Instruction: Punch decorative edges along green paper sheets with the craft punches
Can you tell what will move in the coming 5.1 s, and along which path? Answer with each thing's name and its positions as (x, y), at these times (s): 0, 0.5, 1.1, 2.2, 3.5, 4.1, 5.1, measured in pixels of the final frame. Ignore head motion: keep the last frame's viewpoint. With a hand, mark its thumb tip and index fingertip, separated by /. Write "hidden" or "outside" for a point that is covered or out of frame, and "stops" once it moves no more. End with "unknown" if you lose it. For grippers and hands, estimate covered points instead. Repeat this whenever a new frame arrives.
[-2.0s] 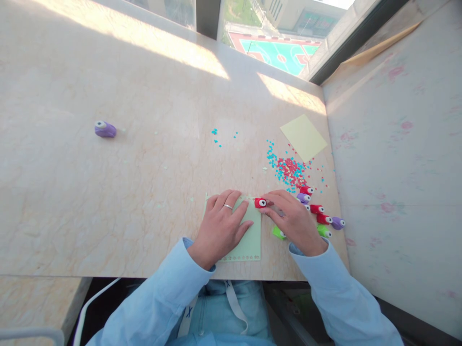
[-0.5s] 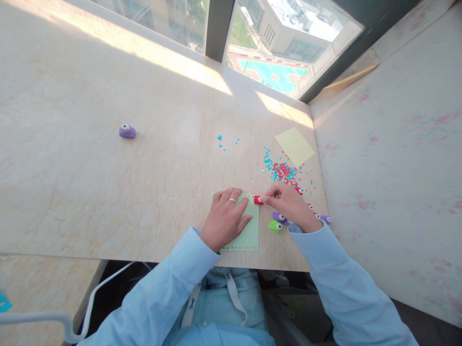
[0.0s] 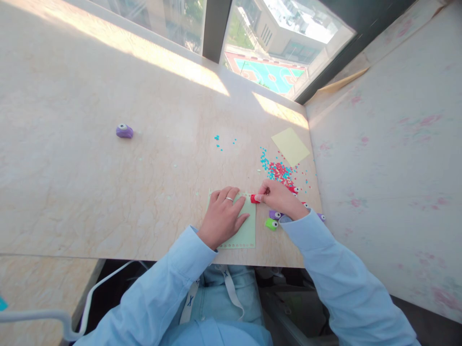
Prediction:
red craft punch: (255, 199) (255, 199) (254, 196) (258, 195) (258, 199) (265, 215) (259, 223)
light green paper sheet with punched edges: (233, 220) (233, 220) (233, 220) (233, 220) (233, 220) (230, 231) (228, 245)
right hand: (257, 198)/(261, 197) (256, 197)/(261, 198) (250, 187)/(253, 181) (255, 201)/(253, 189) (258, 203)/(251, 196) (267, 218)/(261, 213) (262, 224)/(256, 219)

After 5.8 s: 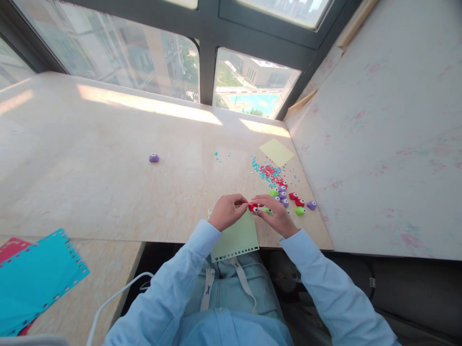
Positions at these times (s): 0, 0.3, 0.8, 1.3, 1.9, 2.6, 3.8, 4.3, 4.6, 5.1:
left hand: (247, 204)/(248, 207) (247, 205)/(248, 207) (246, 205)/(247, 208) (245, 206)/(247, 209) (242, 203)/(246, 200) (245, 201)/(246, 197) (244, 201)/(241, 198) (243, 200)/(241, 198) (243, 198)/(242, 195) (243, 196)/(243, 192)

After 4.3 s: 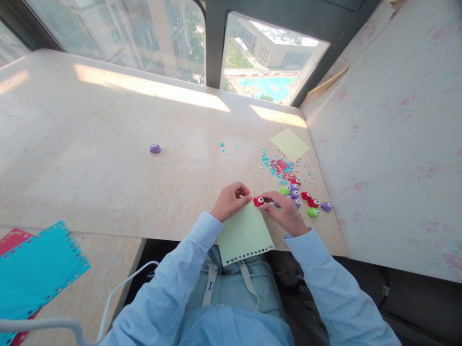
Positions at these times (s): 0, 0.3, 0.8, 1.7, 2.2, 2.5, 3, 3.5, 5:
red craft punch: (258, 201) (256, 201) (259, 199) (264, 196) (273, 192) (267, 195) (268, 198) (265, 200) (273, 214)
light green paper sheet with punched edges: (243, 233) (243, 232) (245, 231) (240, 232) (235, 204) stops
left hand: (251, 198)/(248, 196) (250, 196)/(250, 192) (250, 194)/(250, 190) (245, 195)/(248, 192) (243, 185)/(243, 182) (263, 197)/(263, 200) (262, 198)/(262, 205) (261, 200)/(259, 206) (272, 175)/(273, 176)
right hand: (261, 204)/(258, 201) (258, 204)/(257, 200) (260, 202)/(258, 198) (265, 199)/(265, 192) (277, 195)/(272, 187) (269, 198)/(269, 190) (268, 202)/(270, 193) (268, 202)/(268, 195) (269, 218)/(267, 211)

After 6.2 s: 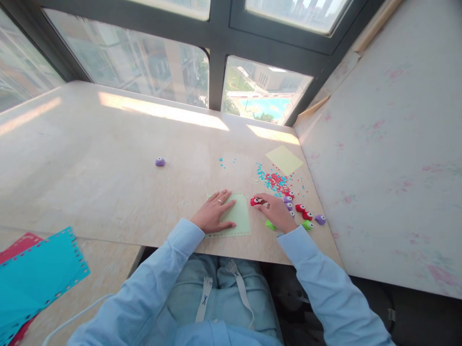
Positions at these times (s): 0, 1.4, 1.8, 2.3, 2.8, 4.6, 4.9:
red craft punch: (256, 201) (266, 210) stops
purple craft punch: (160, 162) (160, 162) (161, 163) (153, 179) (179, 207) (203, 215) (203, 208)
left hand: (234, 226)/(235, 202) (173, 169)/(174, 161) (159, 165)/(163, 159) (152, 176)/(153, 173) (181, 207)/(181, 204) (203, 219)/(207, 211) (201, 211)/(206, 204)
right hand: (256, 206)/(252, 199) (254, 224)/(252, 219) (240, 239)/(237, 234) (236, 241)/(233, 236) (240, 236)/(240, 226) unknown

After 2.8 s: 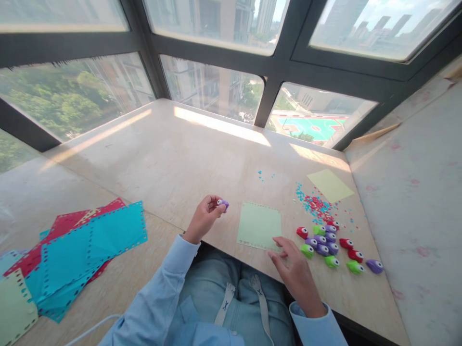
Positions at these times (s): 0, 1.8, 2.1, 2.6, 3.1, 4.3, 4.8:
light green paper sheet with punched edges: (260, 227) hidden (270, 225) (268, 229) (267, 230) (258, 230) (258, 230)
purple craft punch: (222, 205) (238, 219) (239, 212) (241, 210) stops
left hand: (224, 205)/(223, 203) (238, 222)/(242, 216) (236, 214)/(242, 209) stops

